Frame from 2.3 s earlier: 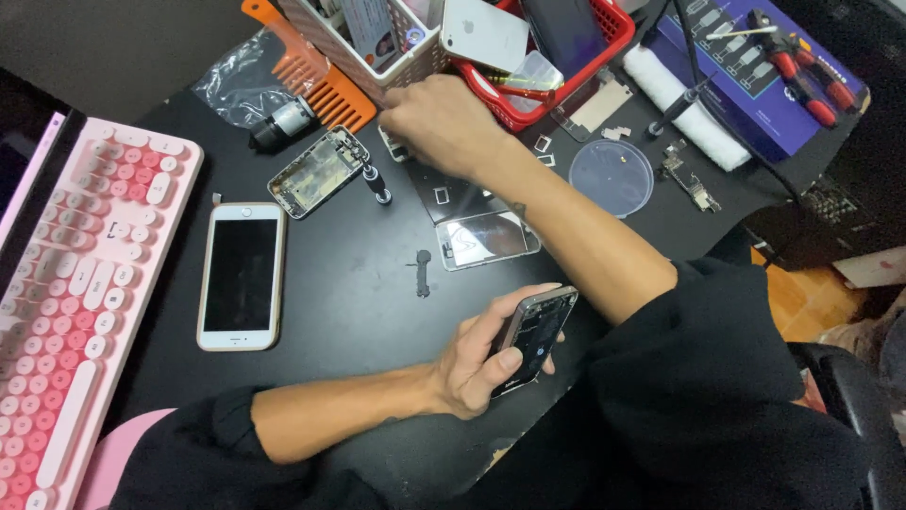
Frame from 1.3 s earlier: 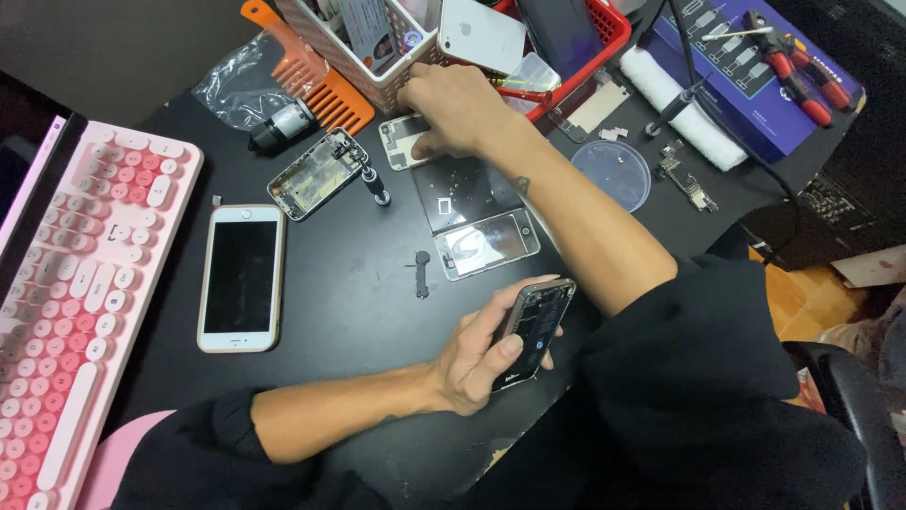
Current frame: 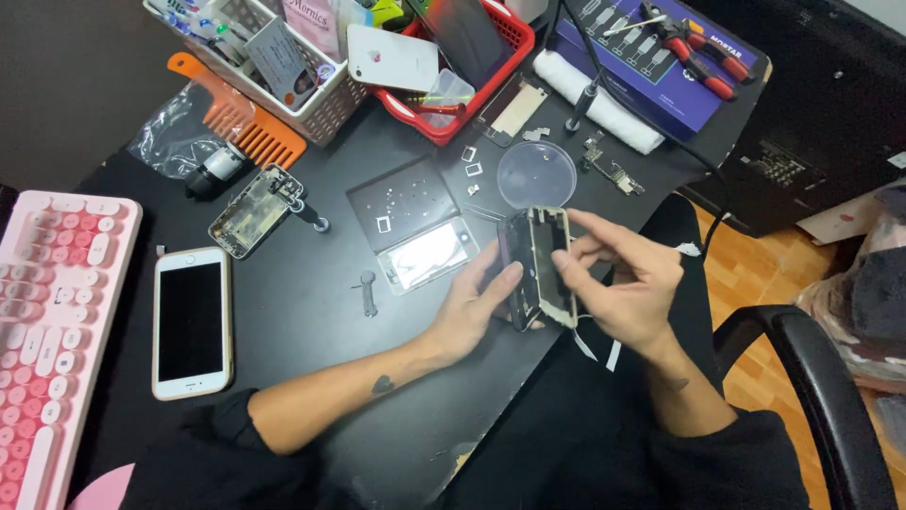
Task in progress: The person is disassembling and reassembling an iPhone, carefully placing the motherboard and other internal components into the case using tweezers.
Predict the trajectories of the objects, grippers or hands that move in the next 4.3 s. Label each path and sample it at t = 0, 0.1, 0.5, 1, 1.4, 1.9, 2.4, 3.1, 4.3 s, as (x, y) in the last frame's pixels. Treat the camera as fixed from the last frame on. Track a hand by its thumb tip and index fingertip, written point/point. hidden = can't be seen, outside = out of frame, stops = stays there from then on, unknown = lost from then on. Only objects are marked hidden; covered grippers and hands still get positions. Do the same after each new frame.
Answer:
black iPhone body: (518, 272) (524, 271) (515, 280) (520, 284) (526, 288) (526, 291) (526, 296) (508, 276) (523, 307)
white iPhone back cover: (553, 266) (552, 274) (533, 279) (532, 283) (535, 288) (536, 291) (534, 298) (512, 275) (522, 304)
left hand: (531, 267)/(533, 229) (529, 268)/(533, 231) (529, 272)/(538, 234) (533, 288)/(539, 237) (540, 301)/(534, 237) (544, 315)/(519, 237) (545, 319)/(526, 245) (511, 261)/(543, 244) (526, 303)/(546, 282)
right hand: (556, 251)/(572, 206) (545, 262)/(567, 206) (521, 292)/(538, 231) (521, 340)/(530, 251) (523, 341)/(534, 258) (518, 340)/(543, 241) (516, 347)/(541, 242) (490, 337)/(531, 218) (494, 381)/(594, 239)

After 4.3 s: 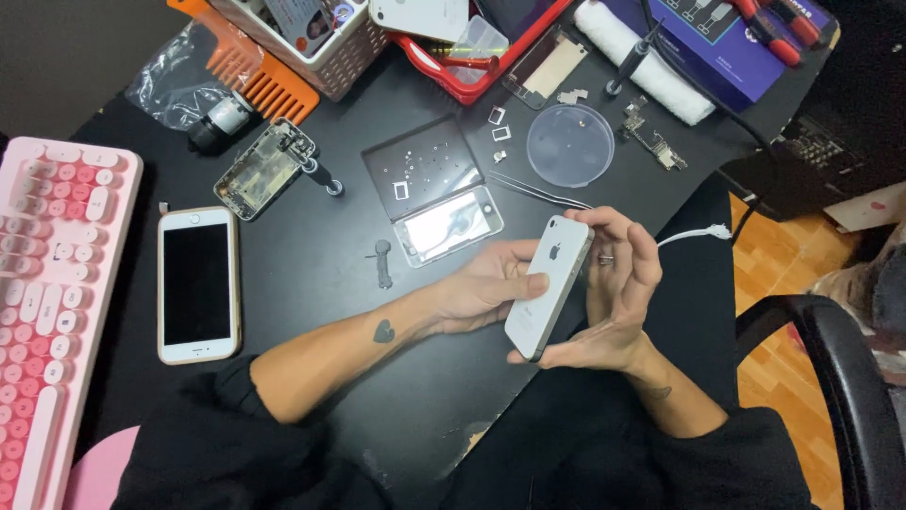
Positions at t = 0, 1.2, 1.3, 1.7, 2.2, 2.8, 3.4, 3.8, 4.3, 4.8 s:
left hand: (551, 285)/(572, 262) (554, 298)/(576, 262) (555, 302)/(577, 260) (559, 300)/(585, 253) (570, 305)/(576, 234) (568, 296)/(571, 230) (577, 304)/(581, 231) (579, 304)/(579, 230) (578, 305)/(571, 228) (572, 298)/(569, 230)
right hand: (514, 366)/(641, 221) (516, 369)/(673, 222) (517, 367)/(668, 225) (531, 380)/(607, 246) (518, 334)/(570, 240) (520, 326)/(567, 233) (580, 258)/(583, 231) (576, 257)/(582, 232) stops

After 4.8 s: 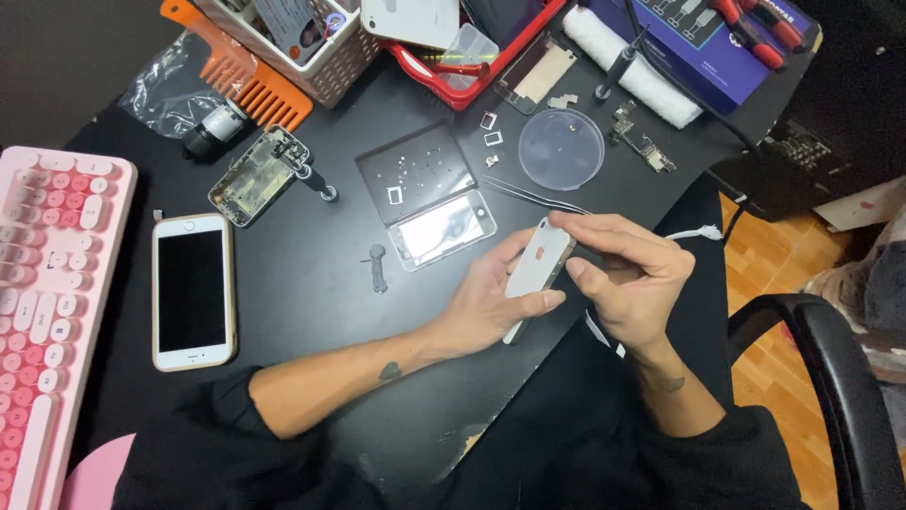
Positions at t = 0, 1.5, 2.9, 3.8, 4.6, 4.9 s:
black iPhone body: (538, 276) (534, 276) (497, 262) (508, 262) stops
white iPhone back cover: (535, 275) (533, 273) (493, 265) (504, 265) stops
metal tweezers: (546, 200) (546, 200) (576, 330) (573, 328) stops
left hand: (563, 297)/(559, 230) (561, 299)/(557, 229) (521, 258)/(495, 238) (531, 258)/(501, 240) (534, 260)/(506, 237) (536, 263)/(507, 240)
right hand: (562, 256)/(566, 226) (545, 276)/(563, 227) (581, 342)/(593, 331) (583, 340)/(595, 335) (577, 344)/(587, 335) (578, 347)/(590, 337)

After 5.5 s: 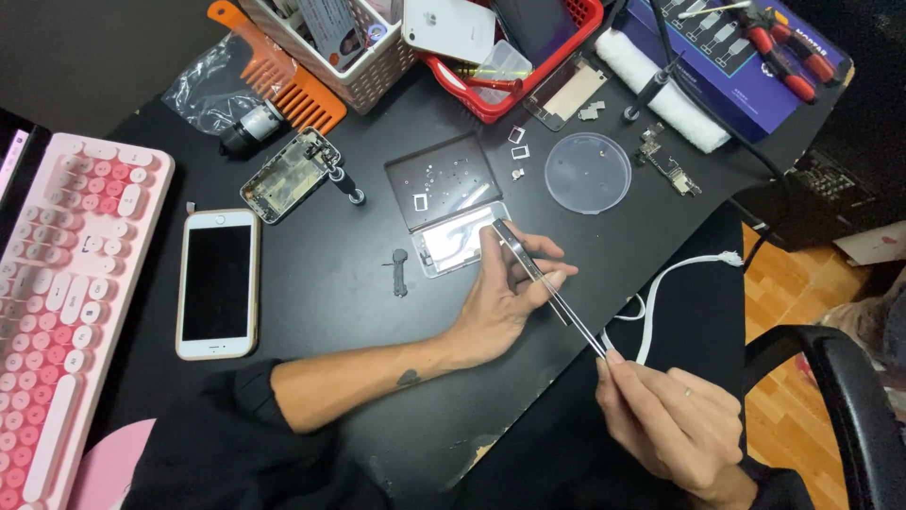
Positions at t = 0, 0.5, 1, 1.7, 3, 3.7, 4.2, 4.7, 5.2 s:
black iPhone body: (531, 273) (535, 273) (524, 262) (548, 277) (586, 348) (586, 324) stops
white iPhone back cover: (527, 276) (530, 276) hidden hidden (586, 344) (586, 320) stops
metal tweezers: (595, 344) (596, 343) (646, 362) (673, 326) (688, 442) (723, 438) (751, 442) stops
left hand: (558, 274)/(528, 248) (560, 281)/(534, 252) (526, 238)/(556, 243) (528, 226)/(589, 262) (574, 323)/(614, 332) (558, 301)/(610, 306) (577, 309)/(610, 304) stops
right hand: (600, 364)/(611, 358) (600, 362)/(609, 356) (647, 368)/(660, 359) (714, 276)/(687, 290) (726, 492)/(653, 429) (715, 441)/(651, 394) (698, 417)/(644, 383) (696, 425)/(641, 387) (724, 433)/(646, 397)

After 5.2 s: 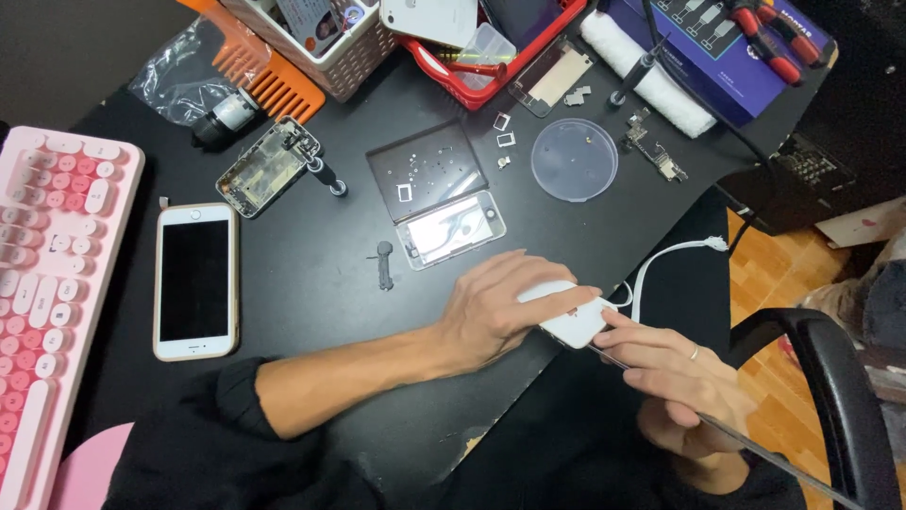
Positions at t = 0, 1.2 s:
metal tweezers: (725, 429) (750, 380)
right hand: (703, 416)/(628, 383) (714, 374)/(653, 357)

